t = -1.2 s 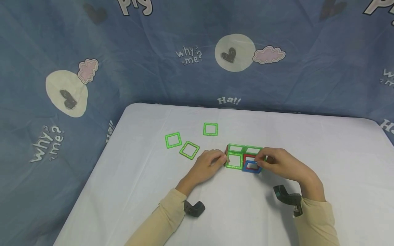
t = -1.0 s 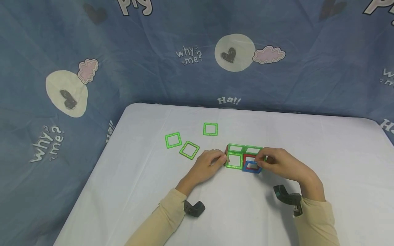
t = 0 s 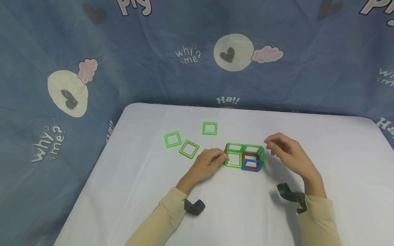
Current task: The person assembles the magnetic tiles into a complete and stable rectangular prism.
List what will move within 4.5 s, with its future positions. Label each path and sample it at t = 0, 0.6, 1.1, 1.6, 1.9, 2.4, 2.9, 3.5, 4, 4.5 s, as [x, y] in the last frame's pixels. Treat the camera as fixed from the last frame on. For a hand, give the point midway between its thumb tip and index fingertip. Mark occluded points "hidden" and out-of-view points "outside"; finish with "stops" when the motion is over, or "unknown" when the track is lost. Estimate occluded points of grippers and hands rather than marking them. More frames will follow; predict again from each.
left hand: [221, 158] [221, 157] [220, 157] [220, 153] [219, 151] [212, 138] [206, 127] [206, 128] [208, 130] [210, 130]
right hand: [261, 144] [263, 157] [257, 164] [252, 170] stops

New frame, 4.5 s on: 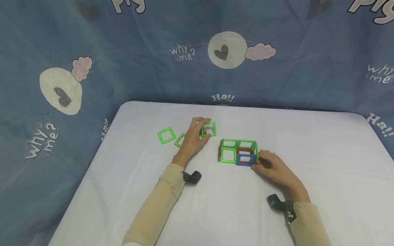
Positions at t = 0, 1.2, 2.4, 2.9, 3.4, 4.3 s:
green square magnetic tile: [209, 129] [210, 126] [225, 136] [230, 143] [233, 148] [232, 153]
left hand: [205, 127] [205, 125] [218, 135] [225, 142] [228, 147] [229, 152]

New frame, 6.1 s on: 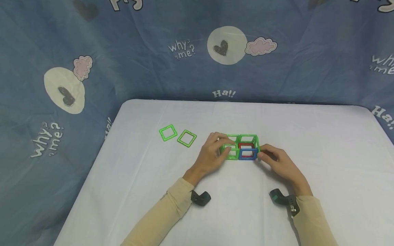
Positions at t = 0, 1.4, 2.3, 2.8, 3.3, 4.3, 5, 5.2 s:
left hand: [226, 145] [223, 138] [222, 137] [218, 135] [194, 129] [183, 129] [189, 132] [189, 131]

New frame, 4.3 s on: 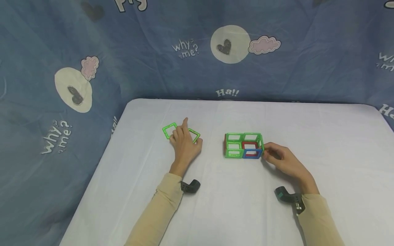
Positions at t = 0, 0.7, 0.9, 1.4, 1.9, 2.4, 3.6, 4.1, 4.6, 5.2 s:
green square magnetic tile: [191, 137] [195, 138] [195, 137] [200, 132] [208, 131] [217, 134] [236, 137] [241, 139] [248, 140] [254, 141]
left hand: [187, 128] [193, 131] [193, 130] [197, 126] [206, 128] [215, 132] [235, 140] [239, 141] [246, 142] [251, 143]

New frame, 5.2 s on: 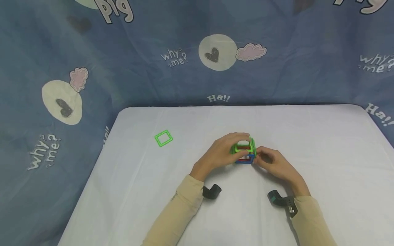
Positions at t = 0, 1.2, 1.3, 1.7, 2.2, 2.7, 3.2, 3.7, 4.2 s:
left hand: [242, 148] [245, 151] [245, 151] [245, 151] [245, 151] [245, 152] [244, 151] [239, 144] [214, 135]

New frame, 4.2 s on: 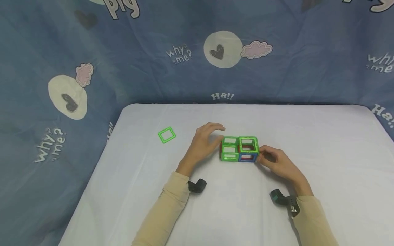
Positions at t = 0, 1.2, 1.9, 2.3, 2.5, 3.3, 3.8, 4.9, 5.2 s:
green square magnetic tile: [167, 135] [167, 135] [168, 135] [168, 135] [168, 135] [171, 134] [185, 135] [200, 140] [202, 140]
left hand: [218, 133] [174, 130] [168, 131] [167, 132] [167, 132] [171, 131] [185, 134] [200, 140] [202, 141]

